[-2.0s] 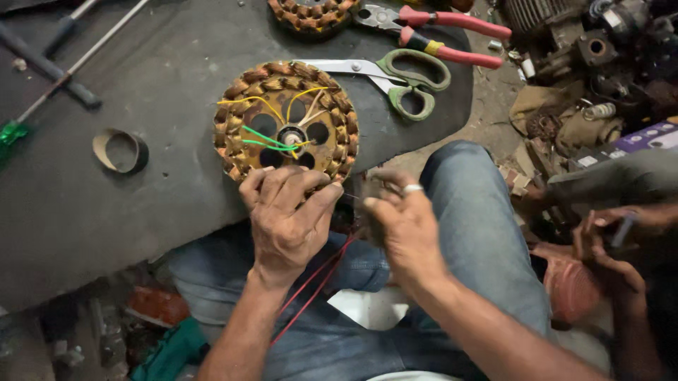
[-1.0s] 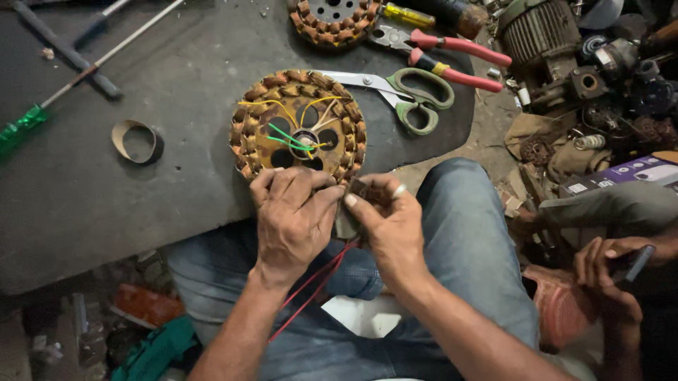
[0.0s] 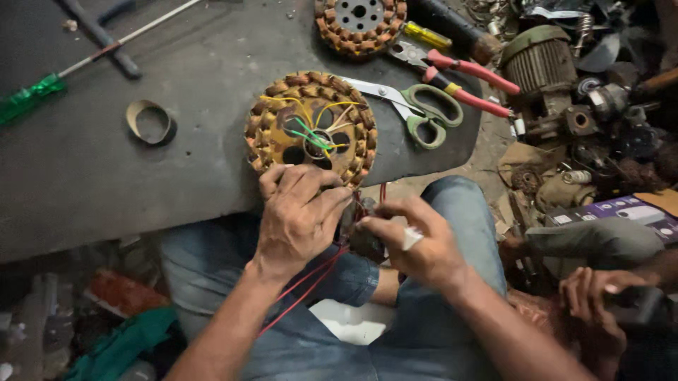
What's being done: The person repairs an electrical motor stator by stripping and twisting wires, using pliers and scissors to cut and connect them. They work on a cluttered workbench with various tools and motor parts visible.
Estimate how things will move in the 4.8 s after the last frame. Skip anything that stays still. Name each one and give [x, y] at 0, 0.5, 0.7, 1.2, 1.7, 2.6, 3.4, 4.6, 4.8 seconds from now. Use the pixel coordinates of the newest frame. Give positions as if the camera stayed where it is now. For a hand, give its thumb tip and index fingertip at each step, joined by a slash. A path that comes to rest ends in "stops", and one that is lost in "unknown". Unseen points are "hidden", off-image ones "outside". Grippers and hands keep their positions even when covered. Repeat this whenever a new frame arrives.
folded piece of sandpaper: [367, 239] [362, 236] [360, 229] [354, 215] [374, 198] [344, 217] [342, 219] [347, 215] [369, 210]
right hand: [374, 233]/[363, 222] [364, 233]/[357, 216] [410, 222]/[404, 220] [350, 200]/[359, 189] [374, 218]/[383, 200] [346, 199]/[357, 189] [347, 195]/[358, 183] [345, 201]/[353, 189] [358, 208]/[379, 187]

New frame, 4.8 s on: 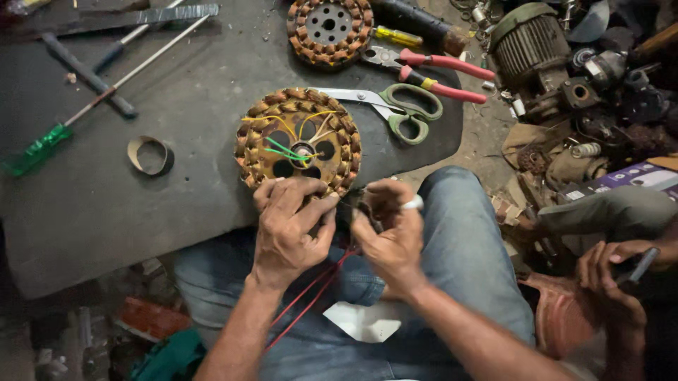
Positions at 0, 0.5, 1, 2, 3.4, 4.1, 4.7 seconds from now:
folded piece of sandpaper: [368, 212] [345, 229] [345, 224] [372, 238] [343, 232] [393, 177] [374, 50]
left hand: [331, 214]/[336, 198] [330, 218]/[335, 199] [330, 217]/[334, 198] [330, 215]/[335, 200] [330, 217]/[335, 200] [339, 208]/[336, 194] [339, 202]/[334, 195]
right hand: [356, 211]/[374, 189] [342, 220]/[344, 208] [346, 218]/[343, 198] [369, 219]/[373, 207] [351, 229]/[348, 204] [392, 167]/[390, 156] [374, 198]/[374, 179]

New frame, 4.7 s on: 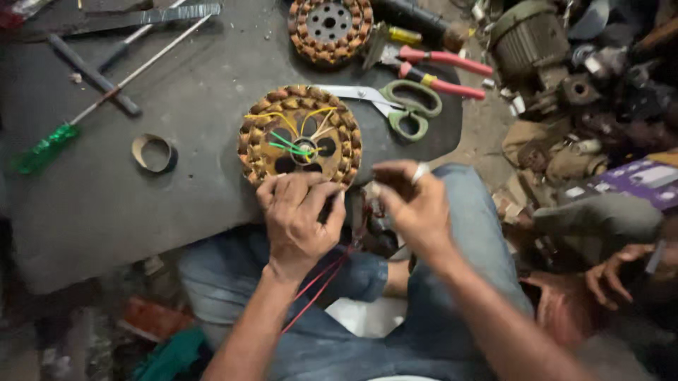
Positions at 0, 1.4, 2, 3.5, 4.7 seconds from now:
right hand: [375, 190]/[375, 170] [356, 188]/[355, 175] [354, 188]/[357, 176] [354, 186]/[355, 181] [370, 176]/[363, 183]

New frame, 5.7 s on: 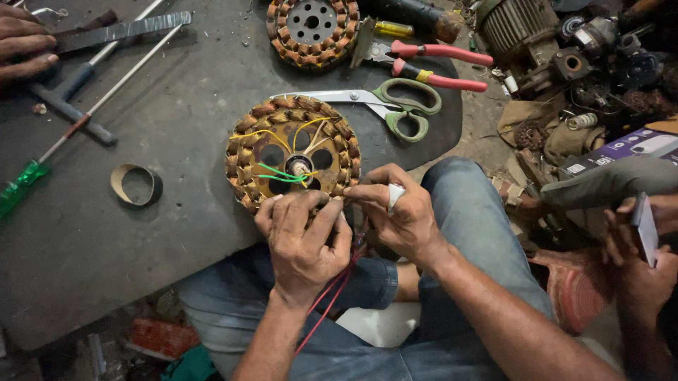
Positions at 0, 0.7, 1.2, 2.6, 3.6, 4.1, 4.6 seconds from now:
right hand: [361, 204]/[349, 189] [360, 198]/[352, 183] [357, 201]/[356, 201] [356, 211]/[357, 198] [358, 201]/[352, 189] [350, 200]/[353, 196] [355, 205]/[356, 191]

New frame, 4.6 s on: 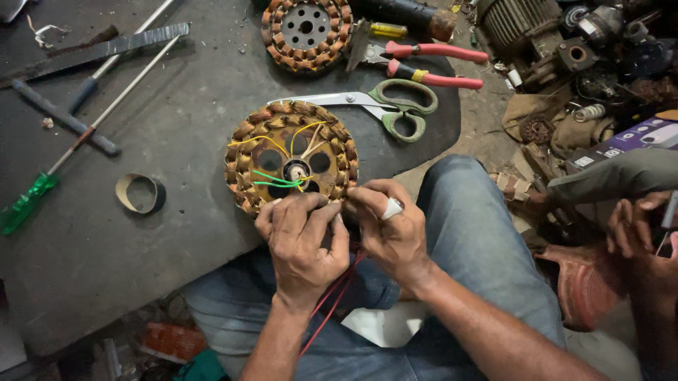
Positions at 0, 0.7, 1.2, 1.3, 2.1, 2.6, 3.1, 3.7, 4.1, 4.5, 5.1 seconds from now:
right hand: [354, 204]/[354, 190] [349, 198]/[355, 196] [370, 209]/[353, 190] [374, 209]/[349, 194] [352, 200]/[354, 202] [371, 214]/[345, 199] [349, 206]/[351, 192] [370, 217]/[348, 201] [370, 218]/[347, 198] [344, 201]/[350, 198] [372, 217]/[346, 200]

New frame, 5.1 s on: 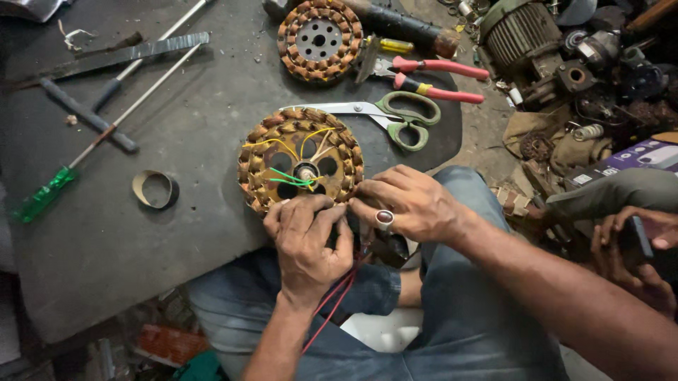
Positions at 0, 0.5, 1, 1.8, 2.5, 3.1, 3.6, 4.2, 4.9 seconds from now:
right hand: [375, 219]/[351, 201] [351, 202]/[357, 197] [378, 218]/[352, 198] [353, 196]/[358, 195] [377, 217]/[352, 199] [365, 195]/[367, 197] [374, 219]/[351, 202] [354, 203]/[357, 200] [373, 219]/[352, 202]

